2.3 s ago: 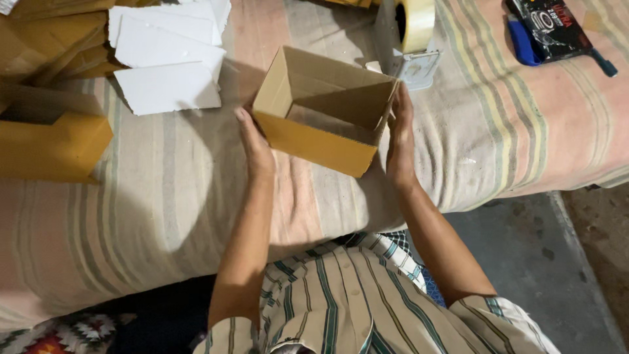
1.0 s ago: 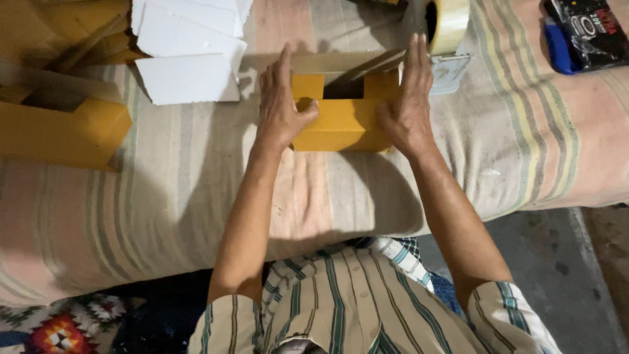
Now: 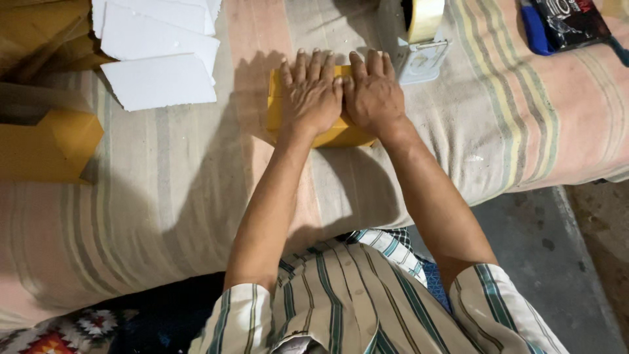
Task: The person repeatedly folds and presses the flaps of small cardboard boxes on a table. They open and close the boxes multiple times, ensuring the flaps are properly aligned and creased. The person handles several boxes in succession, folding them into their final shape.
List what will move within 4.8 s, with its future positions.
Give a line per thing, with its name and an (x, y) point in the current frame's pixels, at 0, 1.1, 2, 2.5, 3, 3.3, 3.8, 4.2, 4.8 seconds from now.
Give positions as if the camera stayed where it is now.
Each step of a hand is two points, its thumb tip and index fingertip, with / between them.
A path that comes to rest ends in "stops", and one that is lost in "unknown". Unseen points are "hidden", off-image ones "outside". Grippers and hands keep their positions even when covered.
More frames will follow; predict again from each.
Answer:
left hand: (337, 78)/(325, 51) (301, 72)/(261, 65) (281, 72)/(267, 64) (296, 75)/(285, 71) (294, 68)/(291, 67) (328, 71)/(321, 67) (299, 70)/(297, 73) (307, 70)/(305, 72) (309, 69)/(306, 73)
right hand: (342, 80)/(354, 51) (336, 70)/(344, 64) (315, 76)/(327, 63) (335, 66)/(356, 61) (336, 68)/(351, 67) (337, 75)/(349, 74) (311, 75)/(320, 75) (325, 70)/(335, 72) (329, 69)/(338, 69)

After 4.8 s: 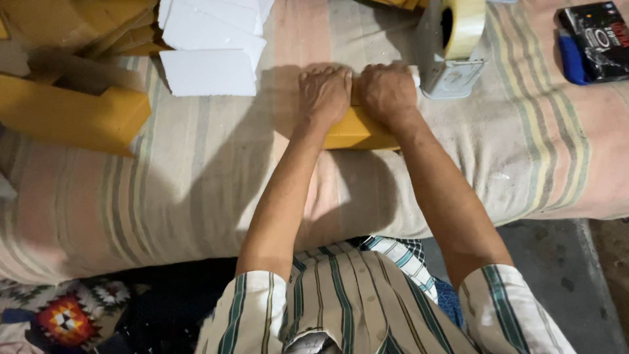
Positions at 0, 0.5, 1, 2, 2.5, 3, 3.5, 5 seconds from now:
left hand: (349, 74)/(345, 78) (340, 72)/(334, 81) (360, 135)/(350, 90) (339, 136)/(303, 98) (374, 99)/(362, 69) (371, 97)/(359, 67) (359, 82)/(352, 73) (336, 132)/(351, 76)
right hand: (367, 76)/(375, 78) (367, 71)/(376, 78) (351, 149)/(364, 79) (394, 128)/(381, 90) (394, 133)/(414, 94) (415, 72)/(393, 74) (379, 83)/(393, 72) (338, 140)/(357, 86)

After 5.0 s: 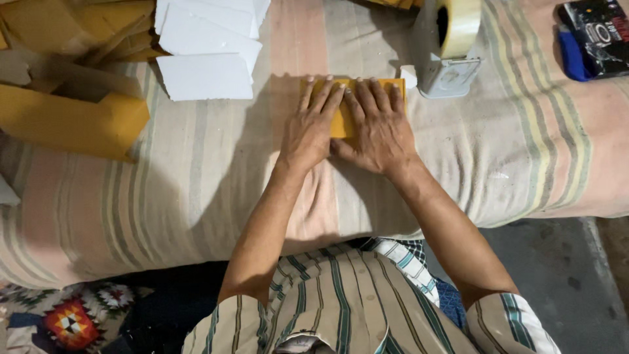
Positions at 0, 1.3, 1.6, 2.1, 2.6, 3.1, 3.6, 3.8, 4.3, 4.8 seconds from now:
small yellow cardboard box: (352, 110) (345, 102) (345, 110) (352, 152) (347, 131) (346, 125) (346, 126) (346, 124) (348, 125) (348, 130)
left hand: (331, 135)/(344, 79) (319, 112)/(300, 73) (316, 134)/(296, 84) (296, 161)/(294, 124) (297, 136)/(295, 106) (292, 136)/(293, 103) (319, 128)/(304, 113) (324, 132)/(307, 111) (312, 145)/(321, 124) (323, 143)/(314, 118)
right hand: (333, 143)/(351, 89) (378, 105)/(398, 62) (396, 113)/(411, 67) (416, 149)/(407, 126) (399, 133)/(400, 102) (373, 130)/(369, 89) (369, 123)/(388, 87) (362, 125)/(393, 81) (382, 134)/(391, 95) (375, 137)/(380, 125)

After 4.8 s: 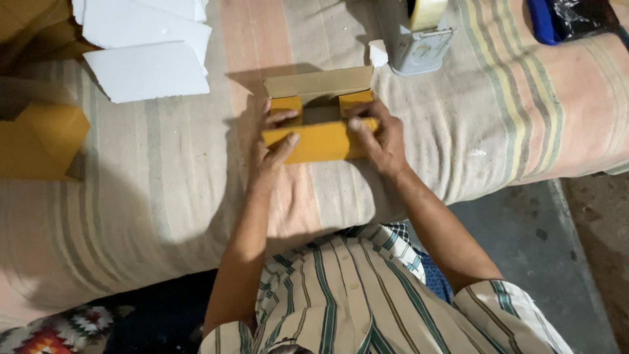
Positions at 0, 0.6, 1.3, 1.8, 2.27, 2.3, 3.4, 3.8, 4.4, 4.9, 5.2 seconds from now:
left hand: (295, 137)/(283, 110) (312, 127)/(286, 83) (315, 100)/(290, 82) (302, 99)/(291, 85) (314, 102)/(290, 86) (314, 101)/(291, 84) (306, 86)/(294, 86) (293, 89)/(279, 85) (295, 92)/(275, 72) (299, 114)/(259, 97) (301, 121)/(268, 91)
right hand: (351, 125)/(354, 110) (344, 94)/(356, 66) (335, 94)/(351, 75) (339, 95)/(350, 81) (329, 98)/(350, 77) (330, 97)/(350, 77) (335, 77)/(349, 73) (335, 75)/(349, 68) (329, 92)/(342, 69) (347, 98)/(369, 67) (353, 95)/(366, 68)

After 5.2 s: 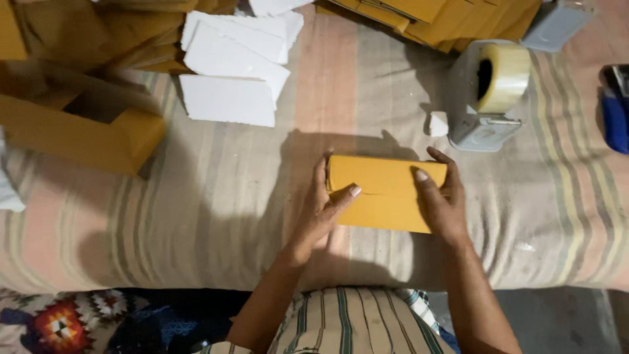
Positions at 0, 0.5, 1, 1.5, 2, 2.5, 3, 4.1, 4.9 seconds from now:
small yellow cardboard box: (385, 193) (381, 181) outside hidden hidden hidden hidden hidden hidden
small yellow cardboard box: (411, 8) (411, 8) (411, 8) (411, 8) (411, 8) outside (381, 135) (359, 193) (394, 201)
left hand: (356, 189)/(330, 151) (340, 186)/(320, 156) outside (311, 116)/(314, 106) (357, 81)/(363, 80) (347, 72)/(366, 78) (280, 112)/(297, 117) (356, 277)/(289, 209) (355, 226)/(336, 164)
right hand: (412, 175)/(429, 149) (445, 167)/(428, 150) (407, 185)/(410, 166) (400, 187)/(404, 173) (398, 138)/(401, 125) (428, 4)/outside (438, 185)/(440, 176) (391, 197)/(405, 171) (415, 221)/(455, 183)

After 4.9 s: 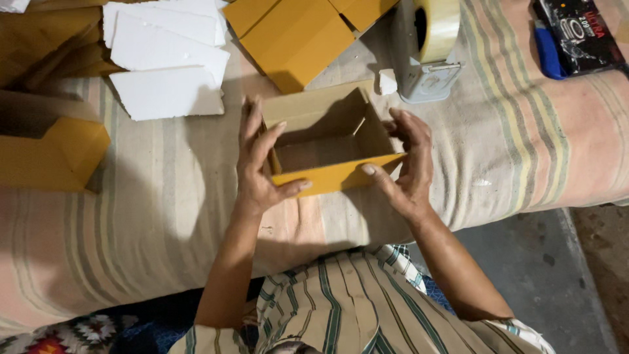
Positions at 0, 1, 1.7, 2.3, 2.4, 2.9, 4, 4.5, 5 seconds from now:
small yellow cardboard box: (327, 141) (326, 153) (326, 153) (328, 154) (327, 155) (324, 155) (329, 154) (329, 156) (323, 139)
left hand: (311, 183)/(282, 127) (297, 166)/(287, 135) (344, 124)/(335, 118) (327, 110)/(320, 115) (352, 112)/(342, 114) (300, 124)/(294, 121) (329, 202)/(303, 147) (271, 149)/(262, 143) (293, 155)/(281, 125)
right hand: (365, 167)/(393, 124) (327, 151)/(331, 106) (349, 129)/(358, 103) (353, 125)/(359, 105) (355, 129)/(362, 108) (310, 126)/(322, 121) (358, 173)/(353, 134) (379, 136)/(388, 132) (371, 145)/(369, 108)

